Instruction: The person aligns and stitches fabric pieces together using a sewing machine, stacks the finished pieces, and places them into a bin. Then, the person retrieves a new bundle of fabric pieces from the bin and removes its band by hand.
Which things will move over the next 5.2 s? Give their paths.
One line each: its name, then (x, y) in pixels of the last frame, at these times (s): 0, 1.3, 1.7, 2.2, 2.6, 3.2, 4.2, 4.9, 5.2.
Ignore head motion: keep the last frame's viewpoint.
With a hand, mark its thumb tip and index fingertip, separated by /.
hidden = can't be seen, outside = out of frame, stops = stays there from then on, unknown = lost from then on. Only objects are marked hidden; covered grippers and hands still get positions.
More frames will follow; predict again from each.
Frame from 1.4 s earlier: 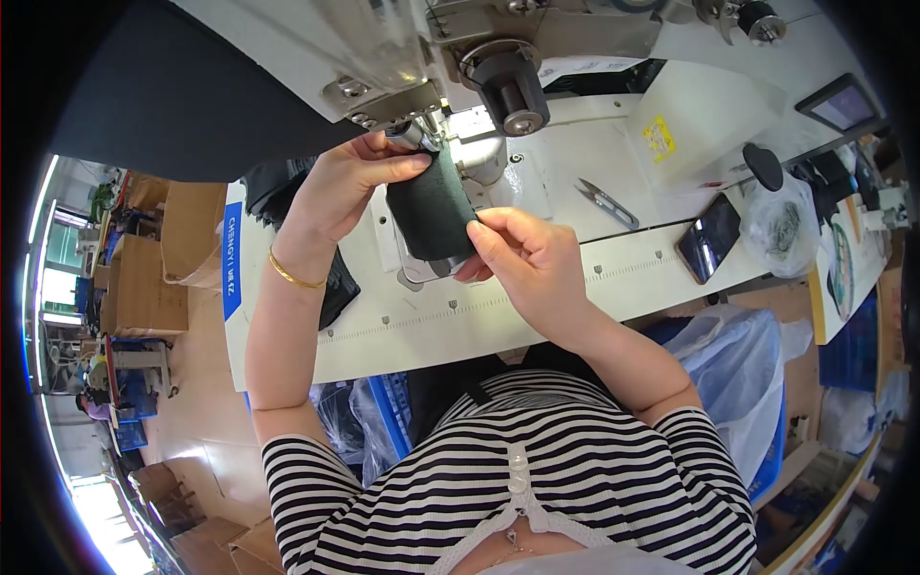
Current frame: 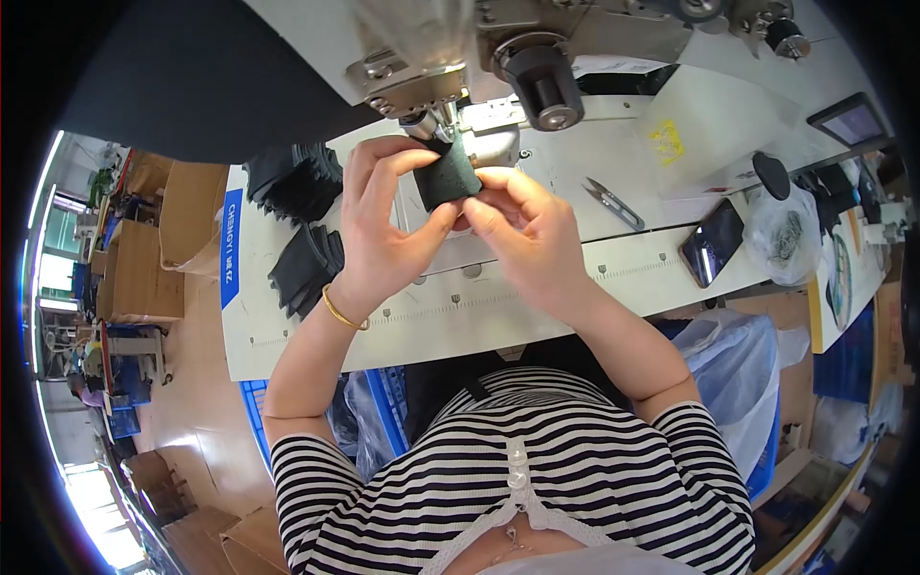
dark fabric piece: (446, 172) (447, 163) (443, 162) (439, 155) (444, 143) (434, 137) (326, 196) hidden hidden
small stack of black fabric pieces: (305, 269) (305, 269) (305, 269) (305, 269) (305, 269) (305, 269) (305, 269) (314, 276) (224, 222)
left hand: (441, 201)/(429, 159) (441, 210)/(460, 185) (429, 203)/(452, 189) (420, 185)/(441, 168) (427, 176)/(434, 151) (433, 153)/(434, 143) (310, 225)/(303, 187) (304, 299)/(290, 289) (172, 246)/(191, 233)
right hand: (475, 203)/(464, 187) (478, 195)/(472, 215) (474, 190)/(469, 212) (471, 188)/(454, 198) (477, 207)/(460, 214) (463, 229)/(452, 237) (441, 300)/(435, 303) (300, 276)/(305, 255) (209, 220)/(214, 184)

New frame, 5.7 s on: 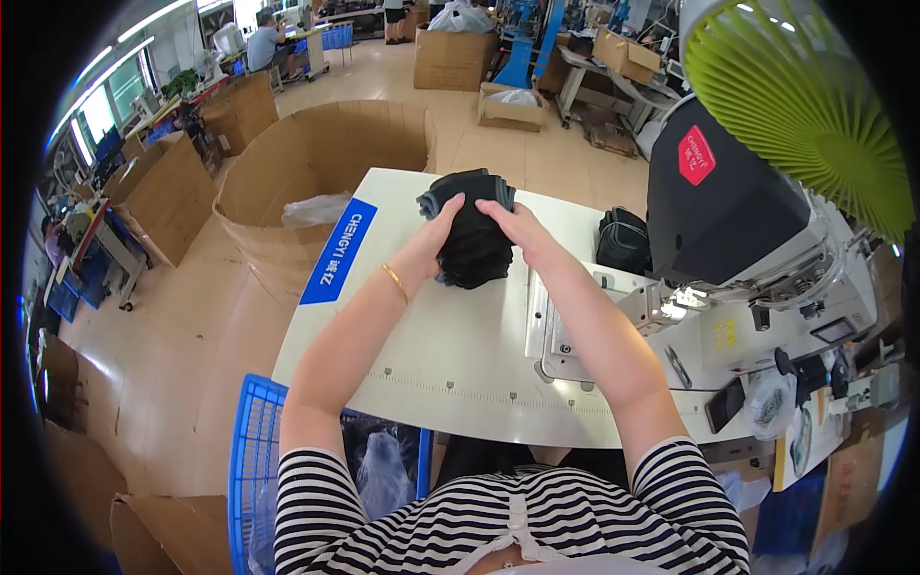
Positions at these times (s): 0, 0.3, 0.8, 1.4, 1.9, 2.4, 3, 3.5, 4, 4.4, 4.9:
small stack of black fabric pieces: (469, 208) (458, 211) (579, 406) (709, 535) (638, 571) hidden hidden hidden hidden hidden hidden
tall stack of black fabric pieces: (474, 262) (474, 262) (474, 262) (474, 262) (474, 262) (474, 262) (472, 245) (468, 245) (469, 277) (473, 347) (596, 408)
left hand: (463, 193)/(477, 217) (442, 214)/(447, 224) (525, 440)/(519, 400) (661, 538)/(691, 525) (642, 533)/(664, 523) (652, 522)/(669, 511) (446, 215)/(445, 234) (453, 229)/(446, 243) (461, 284)/(434, 247) (472, 401)/(426, 303) (590, 467)/(581, 359)
right hand: (479, 202)/(485, 210) (458, 226)/(489, 202) (579, 451)/(628, 383) (708, 539)/(704, 536) (625, 565)/outside (663, 551)/(667, 551) (518, 255)/(532, 256) (475, 231)/(484, 253) (476, 305)/(497, 245) (492, 401)/(510, 305) (600, 474)/(646, 369)

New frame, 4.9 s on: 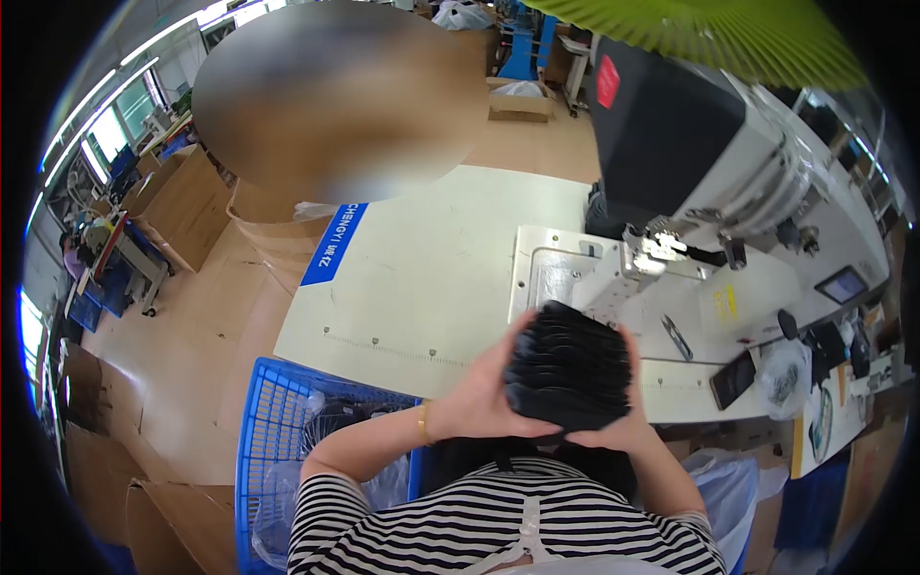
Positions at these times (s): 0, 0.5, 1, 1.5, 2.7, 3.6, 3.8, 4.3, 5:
tall stack of black fabric pieces: (566, 368) (741, 525) (654, 528) (632, 542) hidden hidden hidden hidden hidden
large clear plastic bag: (287, 510) hidden hidden hidden (338, 522) stops
left hand: (553, 427)/(533, 307) (670, 527)/(708, 506) (649, 523)/(674, 518) (650, 523)/(674, 518) (401, 470)/(396, 465) (360, 544)/(350, 540) (362, 506)/(353, 512) (337, 482)/(349, 472) (337, 474)/(348, 464)
right hand: (567, 438)/(618, 325) (755, 535)/(756, 527) (671, 526)/(668, 532) (632, 544)/(655, 554) (532, 477)/(529, 476) (425, 490)/(419, 484) (418, 491)/(413, 485) (417, 492)/(413, 487) (421, 486)/(420, 480)

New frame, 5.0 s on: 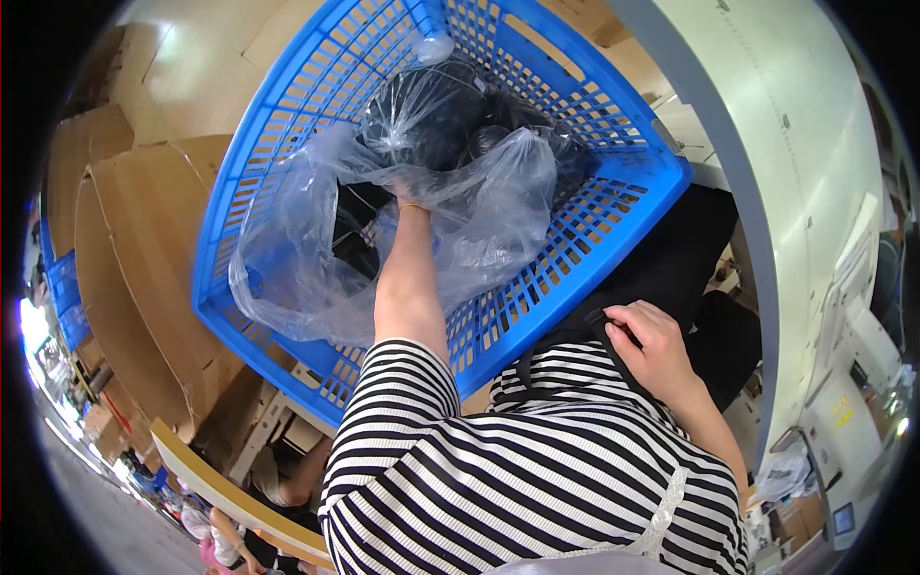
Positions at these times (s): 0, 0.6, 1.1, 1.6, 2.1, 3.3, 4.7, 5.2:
bundle of black fabric pieces: hidden hidden hidden hidden (402, 242) (816, 441) (785, 441) (813, 438)
thin grey band: hidden hidden hidden hidden hidden (810, 470) (794, 427) hidden
left hand: (394, 163)/(415, 153) (400, 175)/(414, 169) (411, 180)/(418, 185) (405, 195)/(406, 207) (400, 220)/(379, 238) (816, 435)/(815, 389) (787, 476)/(804, 431) (812, 462)/(827, 407)
right hand: (611, 328)/(614, 317) (628, 333)/(632, 321) (637, 341)/(640, 327) (632, 321)/(632, 309) (641, 335)/(640, 317) (792, 481)/(793, 478) (795, 443)/(798, 434) (794, 470)/(799, 463)

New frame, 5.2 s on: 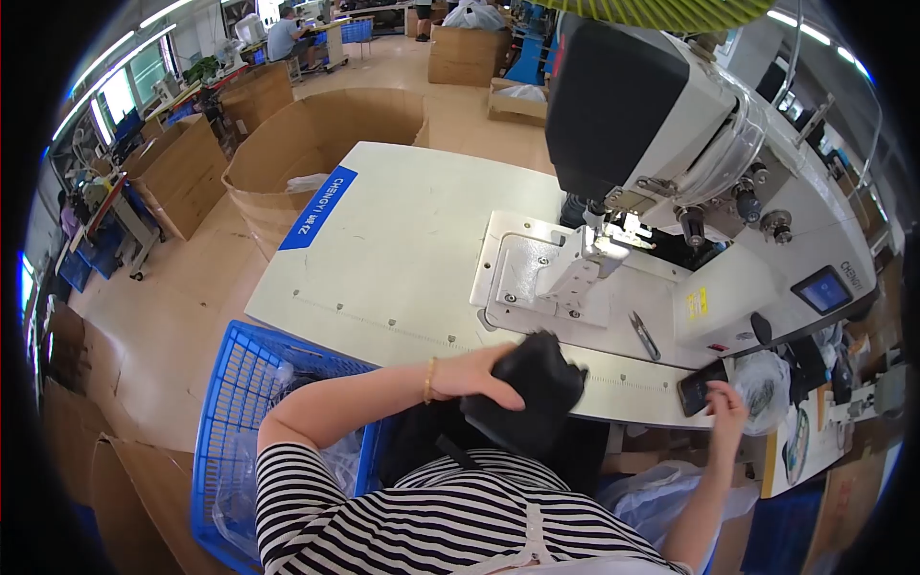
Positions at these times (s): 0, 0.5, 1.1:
bundle of black fabric pieces: (526, 394) (476, 324) (476, 324)
left hand: (520, 406)/(540, 362) (465, 316)/(474, 315) (469, 319)/(472, 313)
right hand: (716, 395)/(710, 385) (767, 390)/(767, 390) (780, 390)/(784, 386)

